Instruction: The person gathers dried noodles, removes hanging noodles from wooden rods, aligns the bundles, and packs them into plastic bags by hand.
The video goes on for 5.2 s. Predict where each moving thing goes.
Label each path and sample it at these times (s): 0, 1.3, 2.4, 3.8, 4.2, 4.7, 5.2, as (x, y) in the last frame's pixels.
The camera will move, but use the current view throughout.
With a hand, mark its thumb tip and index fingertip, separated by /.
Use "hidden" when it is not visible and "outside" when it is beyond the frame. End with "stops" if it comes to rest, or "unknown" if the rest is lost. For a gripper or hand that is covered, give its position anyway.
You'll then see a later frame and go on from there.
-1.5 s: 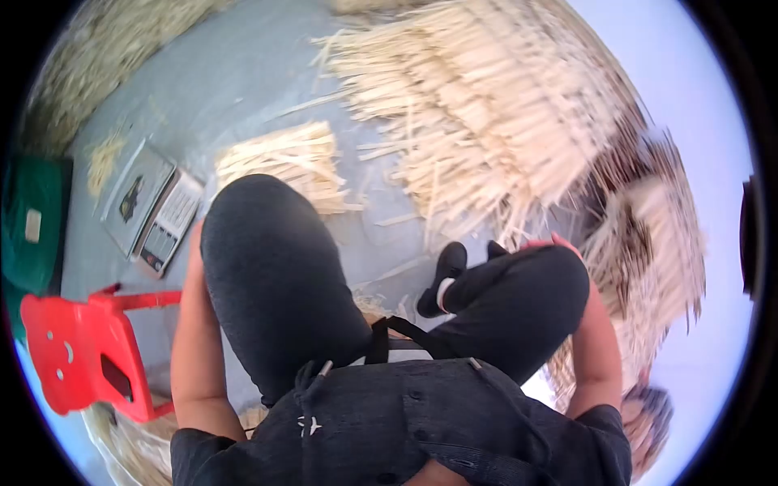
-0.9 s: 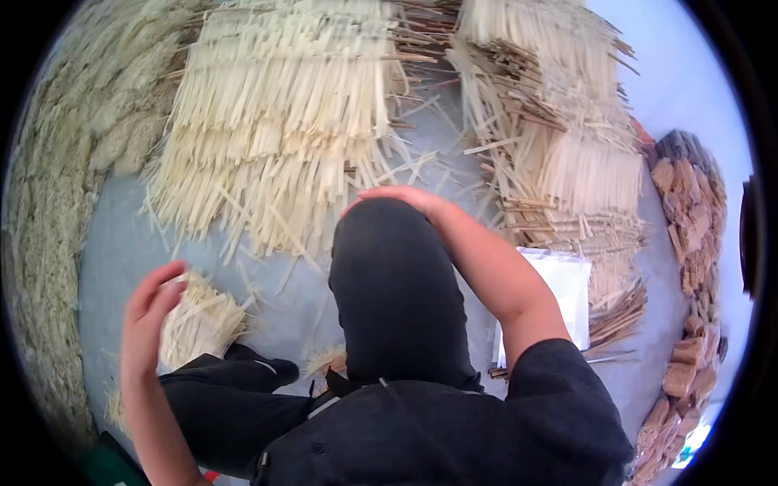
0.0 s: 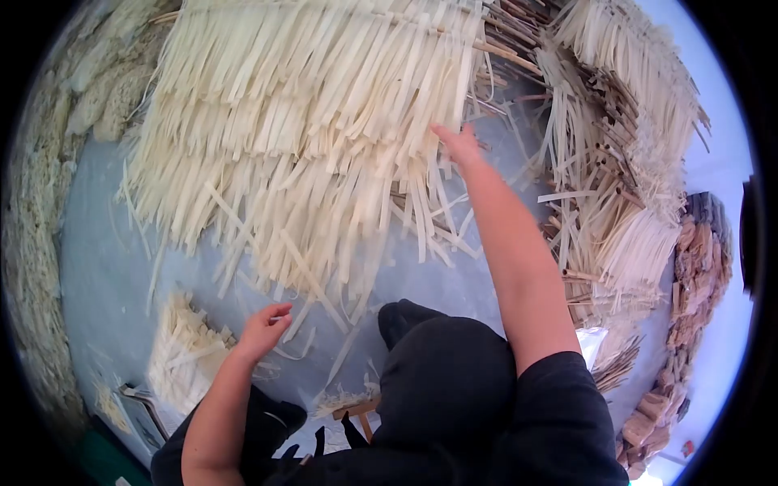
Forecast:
wooden rod: hidden (334, 65) (272, 236) (297, 279) (293, 259) (264, 310) (278, 231)
bunch of dried flat noodles: (316, 152) (316, 140) (297, 251) (310, 283) (309, 262) (274, 301) (283, 273)
left hand: (291, 320)/(290, 306) (284, 310)/(283, 299) (172, 241)/(172, 227) (214, 296)/(211, 286) (209, 270)/(204, 259) (98, 323)/(106, 282) (240, 258)/(251, 237)
right hand: (440, 123)/(463, 121) (406, 113)/(419, 99) (470, 249)/(475, 222) (474, 261)/(482, 241) (445, 246)/(448, 220) (444, 303)/(443, 287) (383, 268)/(390, 255)

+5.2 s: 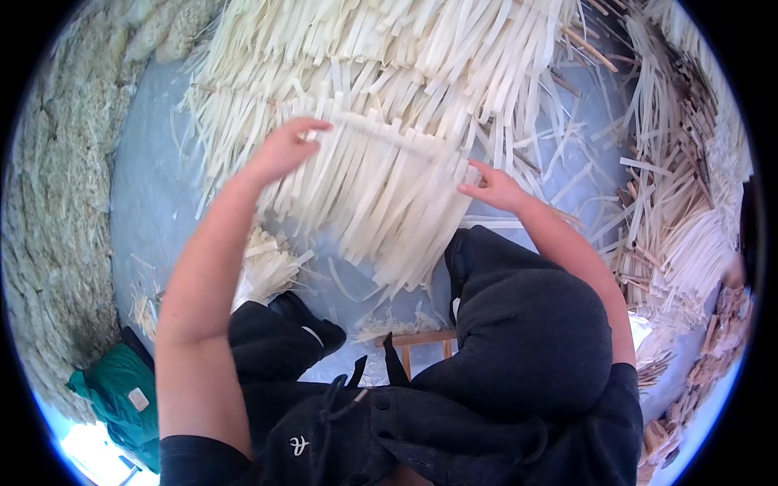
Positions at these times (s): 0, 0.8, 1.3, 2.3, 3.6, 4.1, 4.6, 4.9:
wooden rod: (359, 125) (414, 155) (467, 185) (516, 216) (574, 254) (624, 308) (663, 463) (649, 459)
bunch of dried flat noodles: (353, 182) (331, 165) (329, 163) (325, 166) (328, 172) (354, 196) stops
left hand: (314, 145)/(328, 126) (451, 181)/(456, 176) (429, 175)/(436, 168) (410, 175)/(415, 162) (408, 188)/(409, 174) (514, 217)/(486, 239) (647, 455)/(622, 455) (601, 465)/(608, 452)
right hand: (464, 183)/(472, 174) (500, 217)/(517, 219) (581, 268)/(592, 272) (555, 244)/(565, 240) (618, 289)/(624, 278) (679, 328)/(682, 329) unknown

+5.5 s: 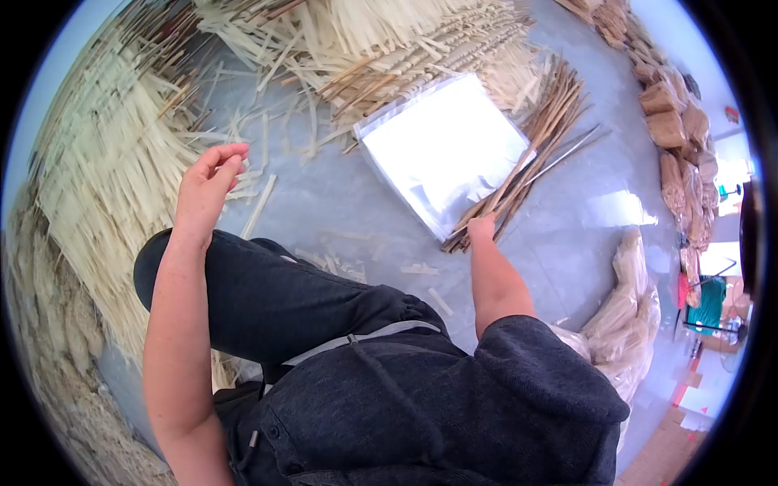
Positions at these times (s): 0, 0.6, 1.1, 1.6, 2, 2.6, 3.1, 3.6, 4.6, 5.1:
left hand: (236, 158)/(245, 149) (85, 353)/(83, 345) (155, 360)/(154, 354) (169, 326)/(166, 323) (157, 311)/(157, 314) (152, 314)/(147, 308) (169, 302)/(164, 306) (178, 290)/(179, 302) (176, 295)/(184, 307) (201, 326)/(207, 337)
right hand: (474, 219)/(487, 213) (343, 108)/(349, 89) (188, 292)/(197, 283) (252, 286)/(253, 267) (242, 290)/(243, 277) (237, 292)/(244, 273) (208, 282)/(227, 280) (200, 275)/(226, 270) (187, 270)/(198, 274) (191, 286)/(201, 263)

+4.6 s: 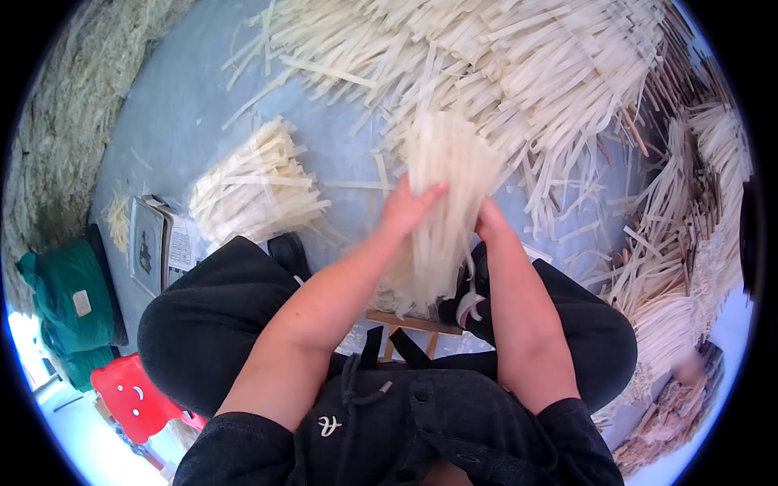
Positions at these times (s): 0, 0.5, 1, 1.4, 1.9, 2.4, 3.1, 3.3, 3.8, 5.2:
bunch of dried flat noodles: (440, 200) (405, 202) (387, 199) (400, 205) (385, 218) (382, 211) (393, 196) (392, 194) (398, 194) (411, 197)
loose dried noodle strand: (535, 254) (535, 254) (535, 254) (535, 254) (535, 254) (535, 254) (535, 254) (535, 254) (535, 254) (492, 232)
left hand: (444, 187)/(412, 177) (371, 182)/(349, 179) (378, 182)/(365, 183) (392, 195)/(359, 181) (369, 208)/(371, 205) (372, 188)/(358, 187) (383, 185)/(344, 197) (384, 184)/(343, 195) (391, 181)/(351, 182) (393, 176)/(365, 188)
right hand: (465, 179)/(452, 181) (436, 176)/(462, 178) (398, 185)/(413, 175) (446, 154)/(453, 147) (394, 189)/(407, 191) (397, 167)/(400, 172) (377, 91)/(373, 89) (368, 93)/(365, 91) outside (489, 231)/(491, 222)

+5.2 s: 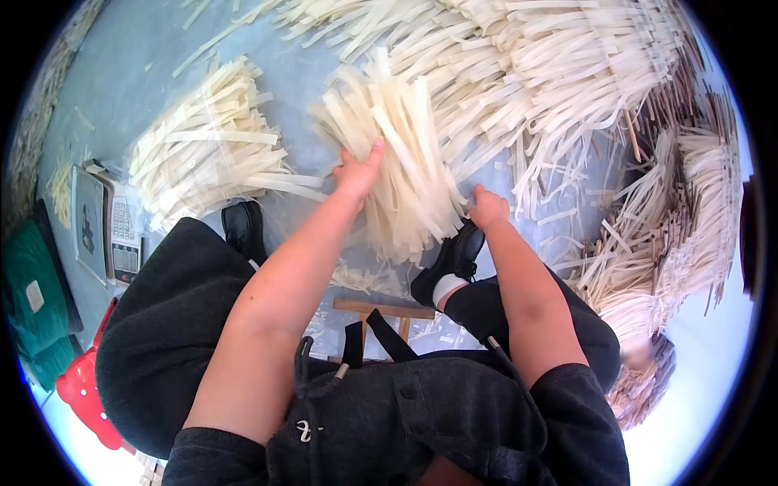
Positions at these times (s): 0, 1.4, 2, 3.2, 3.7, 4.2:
bunch of dried flat noodles: (395, 164) (387, 468) (387, 468) (351, 182) (361, 172) (350, 184)
loose dried noodle strand: (472, 207) (406, 392) (446, 194) hidden hidden hidden
left hand: (379, 139)/(340, 149) (503, 270)/(490, 211) (449, 207)/(446, 185) (366, 175)/(325, 163) (346, 156)/(336, 158) (329, 153)/(317, 163)
right hand: (473, 208)/(476, 198) (449, 450)/(406, 485) (403, 146)/(395, 116) (280, 98)/(287, 80) (366, 164)/(378, 146) (334, 193)/(334, 175)

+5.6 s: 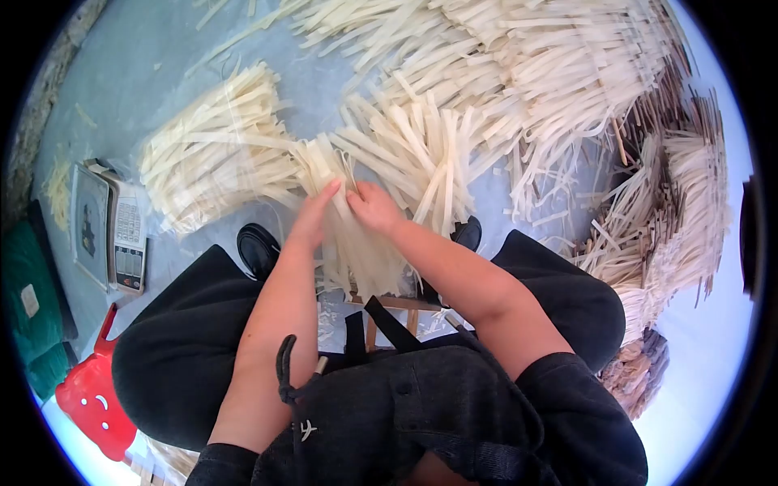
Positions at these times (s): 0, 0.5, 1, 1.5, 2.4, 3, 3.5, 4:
bunch of dried flat noodles: (350, 219) (354, 211) (451, 262) (407, 222) (421, 263) (446, 263) (459, 274) (498, 291)
left hand: (337, 183)/(338, 181) (344, 189)/(350, 165) (537, 310)/(514, 162) (404, 140)/(393, 61) (405, 189)/(408, 113) (522, 286)/(482, 173) (564, 373)/(517, 206) (525, 393)/(509, 204)
right hand: (348, 194)/(353, 182) (379, 202)/(389, 164) (410, 322)/(485, 202) (548, 317)/(619, 164) (530, 255)/(529, 222) (403, 351)/(487, 158) (406, 330)/(439, 189) (479, 310)/(494, 173)

